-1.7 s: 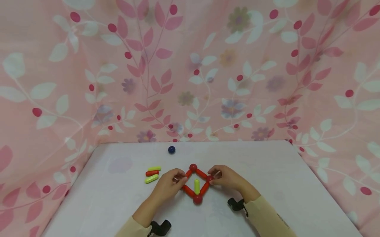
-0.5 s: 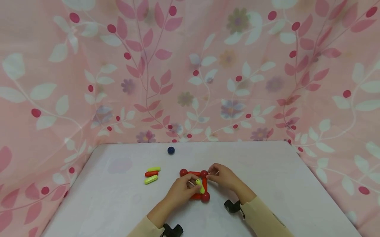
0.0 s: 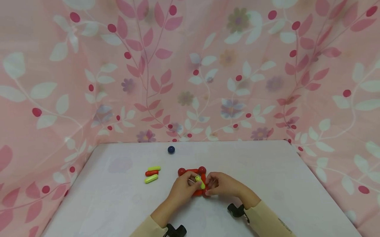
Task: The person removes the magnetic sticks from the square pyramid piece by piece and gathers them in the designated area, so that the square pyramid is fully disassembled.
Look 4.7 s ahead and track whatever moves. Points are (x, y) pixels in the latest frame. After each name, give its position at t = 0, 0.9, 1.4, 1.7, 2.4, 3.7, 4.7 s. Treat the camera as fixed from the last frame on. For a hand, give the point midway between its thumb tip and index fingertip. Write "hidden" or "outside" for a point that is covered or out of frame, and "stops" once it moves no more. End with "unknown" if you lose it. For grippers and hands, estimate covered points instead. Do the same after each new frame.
yellow magnetic stick: (200, 182) (195, 174) (177, 175) (165, 180) (151, 181) stops
left hand: (199, 182) (194, 174) (175, 174) (162, 180) (146, 184) (194, 190) (199, 194)

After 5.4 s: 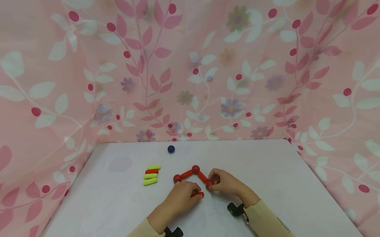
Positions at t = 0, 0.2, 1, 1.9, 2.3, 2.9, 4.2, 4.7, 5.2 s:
red magnetic ball: (209, 184) (209, 184) (209, 182) (209, 180) (212, 175) (205, 156) (199, 148) stops
red magnetic ball: (195, 169) (195, 169) (190, 174) (189, 180) (187, 180) stops
red magnetic ball: (178, 178) hidden hidden (180, 204) stops
red magnetic ball: hidden (186, 202) (197, 208) (203, 215) (201, 214) (202, 214) (202, 214) stops
red magnetic stick: (202, 177) (202, 177) (200, 178) (199, 181) stops
red magnetic stick: (186, 174) (190, 172) (184, 182) hidden hidden (181, 197) stops
red magnetic stick: hidden hidden (186, 199) (192, 210) stops
red magnetic stick: (198, 194) (197, 197) (204, 198) (208, 203) (206, 202) (206, 201) (206, 202) (207, 202) (206, 205)
left hand: (200, 196) (195, 184) (186, 180) (198, 184) (196, 183) (195, 183) (195, 182) (188, 181) (190, 182)
right hand: (208, 186) (207, 186) (206, 184) (205, 182) (209, 179) (202, 159) (199, 153) (197, 180) (197, 185)

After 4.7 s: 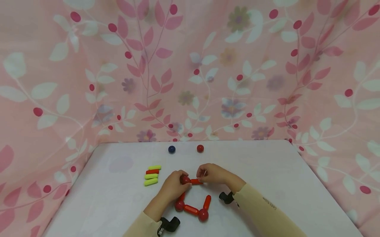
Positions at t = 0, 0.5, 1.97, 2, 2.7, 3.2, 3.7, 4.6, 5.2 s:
red magnetic ball: (185, 179) (187, 179) (194, 180) (194, 180) (197, 181) (202, 181) (203, 181) (212, 153) (210, 149)
red magnetic ball: (203, 215) (201, 216) (194, 218) (194, 218) (192, 218) (185, 214) stops
red magnetic stick: (195, 182) (198, 181) (217, 159) stops
red magnetic stick: (182, 197) (182, 196) hidden hidden (189, 187) (192, 184) stops
red magnetic stick: (191, 210) (189, 210) (185, 207) (185, 207) (186, 207) (183, 204) stops
red magnetic stick: (207, 202) (207, 205) (203, 210) (203, 210) (203, 211) (198, 213) stops
left hand: (189, 182) (191, 182) (196, 181) (195, 181) (191, 188) (195, 187) stops
right hand: (197, 180) (198, 186) (215, 161) (215, 161) (200, 176) (197, 185) (199, 186) (208, 155) (207, 149)

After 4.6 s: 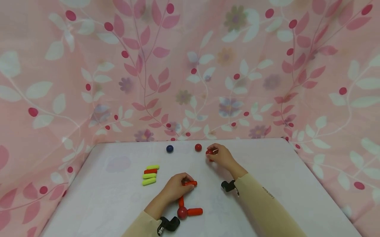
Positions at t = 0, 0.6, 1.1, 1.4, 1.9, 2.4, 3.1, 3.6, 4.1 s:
red magnetic ball: hidden hidden (179, 186) (181, 185) (184, 185) (184, 184) (185, 184) (192, 185) (196, 185)
red magnetic stick: (191, 184) (190, 184) (191, 186) (191, 185) (194, 185) (208, 179) (217, 167) stops
red magnetic stick: (181, 201) (182, 202) (182, 200) (183, 198) (184, 198) (184, 197) (185, 198) (187, 198) (191, 193)
left hand: (193, 185) (192, 186) (184, 185) (184, 186) (186, 185) (186, 185) (188, 186) (193, 185) (191, 197)
right hand: (206, 154) (205, 148) (197, 165) (190, 188) (193, 189) (205, 183) (216, 170) (204, 177) (194, 188)

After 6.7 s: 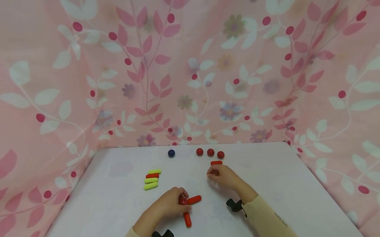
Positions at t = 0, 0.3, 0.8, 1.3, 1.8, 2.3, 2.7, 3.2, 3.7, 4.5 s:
red magnetic ball: (183, 200) (186, 200) (187, 196) (188, 197) (187, 197) (187, 195) stops
red magnetic stick: (194, 199) (195, 199) (198, 196) (198, 196) (204, 191) (217, 180) stops
red magnetic stick: (188, 219) (189, 217) (189, 211) (190, 212) (188, 213) (191, 210) (194, 209) (197, 203) (198, 200) (218, 188)
left hand: (189, 204) (189, 203) (190, 198) (189, 198) (188, 199) (190, 198) stops
right hand: (206, 177) (198, 197) (197, 200) (198, 200) (203, 195) (215, 183) (205, 191) (194, 205) (197, 203) (216, 191)

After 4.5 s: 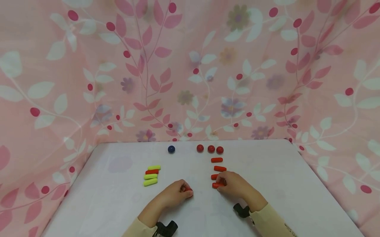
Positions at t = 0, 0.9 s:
red magnetic ball: (189, 192) (189, 157)
left hand: (190, 194) (189, 157)

